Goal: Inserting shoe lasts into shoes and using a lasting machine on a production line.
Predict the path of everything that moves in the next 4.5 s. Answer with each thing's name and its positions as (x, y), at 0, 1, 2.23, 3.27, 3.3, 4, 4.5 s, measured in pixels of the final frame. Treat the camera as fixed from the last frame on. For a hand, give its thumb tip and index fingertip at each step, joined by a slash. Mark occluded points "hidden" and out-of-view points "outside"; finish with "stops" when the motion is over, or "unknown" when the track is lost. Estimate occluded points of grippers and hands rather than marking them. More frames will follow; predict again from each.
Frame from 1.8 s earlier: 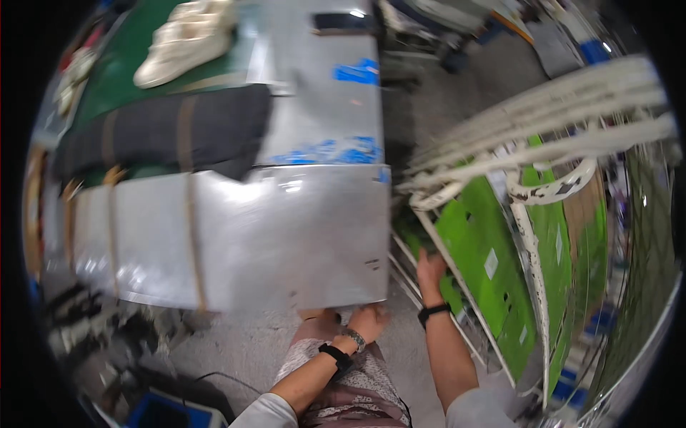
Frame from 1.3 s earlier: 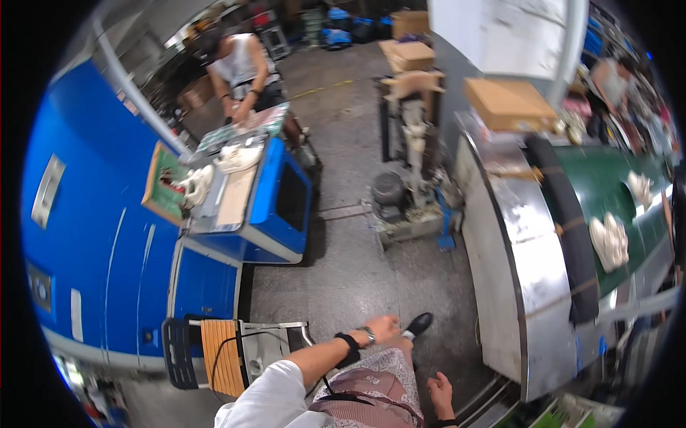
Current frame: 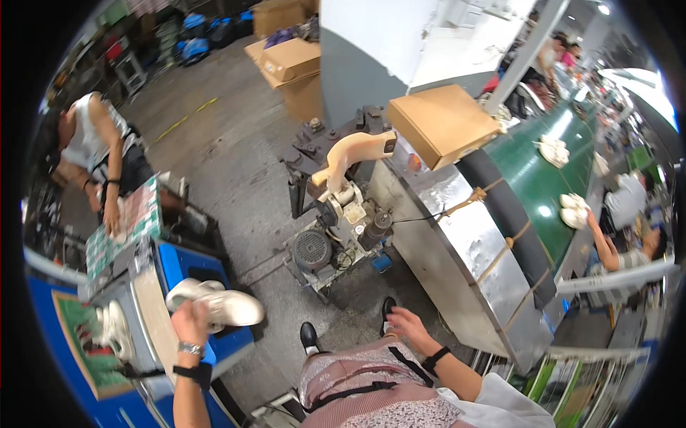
white sneaker: (218, 305) (412, 236) (420, 239) (434, 285) (439, 278) (487, 261) (487, 261)
green shoe last: hidden hidden hidden (498, 249) (504, 247) (516, 288) (518, 303)
chair with wooden slat seat: (273, 415) (273, 415) (273, 415) (273, 415) (273, 415) (273, 415) outside
left hand: (202, 304)/(194, 314) (388, 242)/(387, 240) (402, 230)/(426, 217) (438, 295)/(412, 286) (446, 286)/(423, 275) (446, 290)/(434, 276) outside
right hand: (395, 317)/(392, 312) (403, 215)/(412, 180) (414, 232)/(427, 189) (456, 235)/(447, 250) (478, 239)/(464, 249) (521, 283)/(528, 278) (348, 372)/(340, 364)

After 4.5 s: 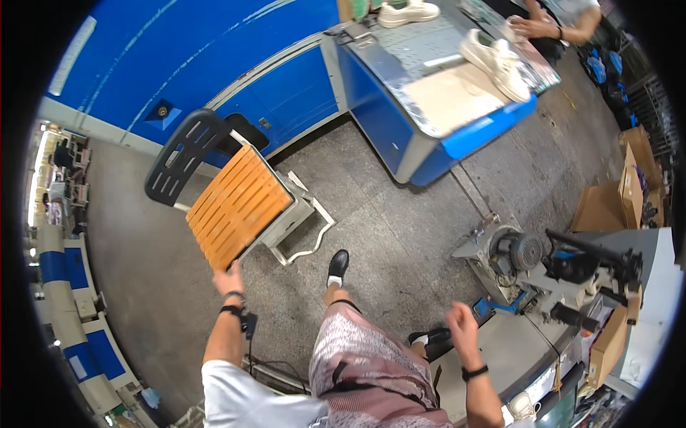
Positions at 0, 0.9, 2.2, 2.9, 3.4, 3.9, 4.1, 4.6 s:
white sneaker: (495, 64) (495, 64) (476, 84) (529, 322) (560, 356) (583, 333) (576, 347) (572, 345)
chair with wooden slat seat: (238, 209) (249, 187) (259, 164) stops
left hand: (234, 265)/(219, 272) (239, 232)/(232, 232) (315, 298)/(300, 294) (535, 319)/(530, 316) (561, 355)/(555, 350) (580, 333)/(581, 340) (567, 343)/(563, 354) (578, 330)/(579, 341)
right hand: (445, 318)/(451, 307) (307, 198)/(322, 189) (481, 101)/(495, 87) (567, 349)/(564, 322) (577, 363)/(591, 361) (595, 334)/(615, 326) (587, 348)/(613, 339) (579, 348)/(603, 346)

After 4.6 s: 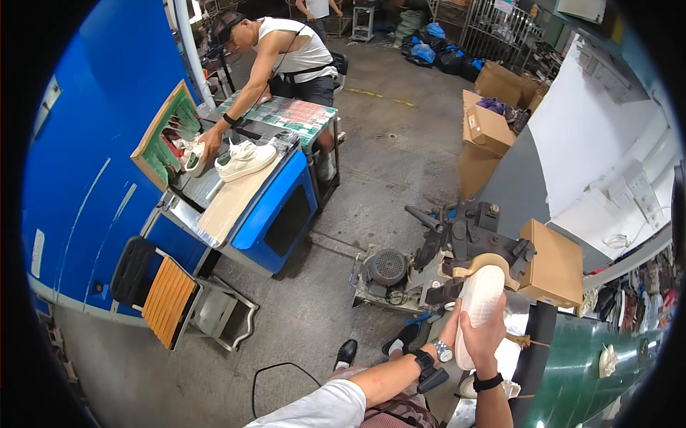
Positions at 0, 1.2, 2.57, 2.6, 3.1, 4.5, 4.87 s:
white sneaker: (479, 312) (378, 380) (540, 421) stops
green shoe last: hidden (475, 322) outside outside (435, 427) hidden hidden
left hand: (459, 300)/(482, 305) (377, 384)/(382, 369) (528, 427)/(541, 421) outside/(527, 422) (462, 420)/(456, 412) outside outside
right hand: (467, 317)/(505, 293) (468, 350)/(487, 309) outside/(475, 427) outside/(473, 427) (443, 420)/outside outside outside

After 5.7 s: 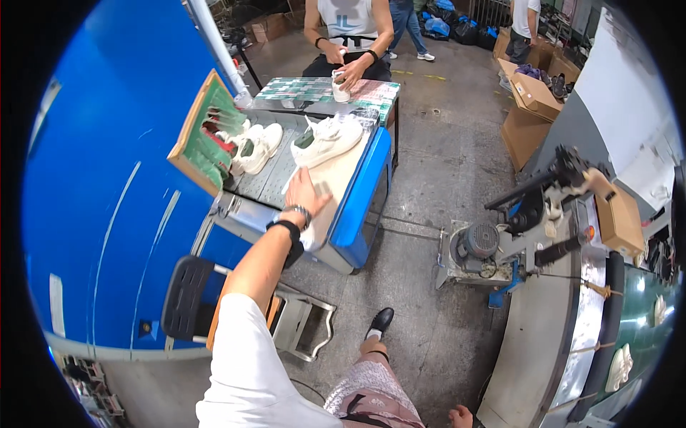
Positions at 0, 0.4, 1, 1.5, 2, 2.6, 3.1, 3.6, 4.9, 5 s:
white sneaker: (327, 141) (342, 139) (518, 261) (601, 276) (594, 258) (591, 265) (595, 277) (519, 332) (594, 340) (594, 340)
green shoe last: (304, 139) hidden hidden hidden hidden hidden hidden (579, 256) (586, 388) (586, 388)
left hand: (333, 197)/(310, 169) (337, 145)/(318, 124) (482, 270)/(506, 250) (575, 287)/(592, 253) (574, 278)/(574, 242) (571, 269)/(582, 274) (572, 282)/(575, 288) (505, 336)/(489, 326) outside/(363, 415) outside/(346, 418)
right hand: (456, 413)/(460, 408) outside (519, 329)/(501, 328) (601, 274)/(608, 259) (592, 257)/(611, 230) (587, 267)/(610, 247) (590, 285)/(618, 269) (592, 256)/(577, 243) (507, 291)/(500, 291) (505, 281)/(496, 282)

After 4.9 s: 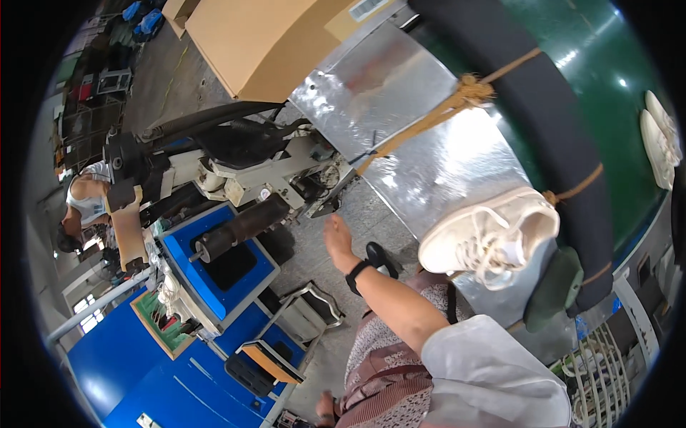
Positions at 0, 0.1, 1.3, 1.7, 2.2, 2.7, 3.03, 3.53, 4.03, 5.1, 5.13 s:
white sneaker: (178, 274) (178, 274) (178, 274) (178, 274) (190, 272) (200, 310) (278, 340) (246, 238) (244, 267) (300, 337) (297, 342)
green shoe last: hidden hidden hidden hidden hidden (183, 294) (249, 306) hidden hidden (222, 265) (219, 270)
left hand: (338, 389)/(325, 381) (338, 389)/(327, 383) (369, 394)/(363, 392) (274, 336)/(268, 337) (187, 276)/(185, 278) (198, 308)/(197, 308) (267, 334)/(262, 321) (274, 226)/(280, 209) (264, 263)/(297, 249) (294, 332)/(299, 306) (293, 337)/(297, 311)
right hand: (334, 217)/(337, 214) (335, 196)/(337, 196) (337, 168)/(335, 166) (378, 197)/(383, 186) (418, 305)/(422, 306) (306, 289)/(310, 274) (273, 349)/(277, 292) (206, 275)/(163, 229) (223, 297)/(174, 261) (245, 273)/(247, 255) (226, 270)/(222, 260)

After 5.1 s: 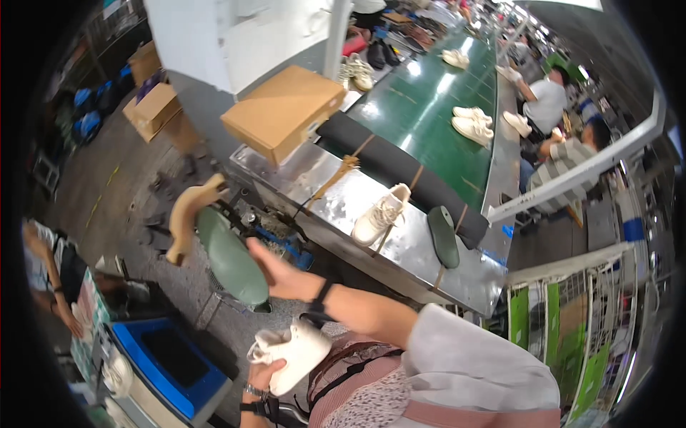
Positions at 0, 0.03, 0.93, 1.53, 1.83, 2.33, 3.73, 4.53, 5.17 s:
white sneaker: (381, 215) (381, 215) (369, 201) (378, 167) (458, 140) stops
white sneaker: (294, 353) (293, 355) (378, 238) (380, 194) (452, 159) stops
green shoe last: (443, 236) (443, 236) (441, 238) (428, 249) (434, 252) (424, 247) (490, 356) hidden hidden
green shoe last: (232, 260) (234, 256) (431, 246) (422, 266) (433, 274) (420, 269) (493, 373) hidden hidden
left hand: (285, 359)/(278, 341) (286, 363)/(279, 343) (371, 246)/(357, 212) (368, 196)/(384, 172) (408, 186)/(417, 170) (408, 243)/(400, 246) (486, 360)/(490, 347) (413, 359)/(408, 352) (200, 420)/(176, 414)
right hand: (263, 241)/(248, 256) (250, 240)/(232, 257) (438, 243)/(451, 237) (410, 262)/(415, 245) (411, 262)/(429, 254) (407, 266)/(421, 289) (491, 377)/(490, 382) (469, 363)/(476, 362) (414, 354)/(417, 345)

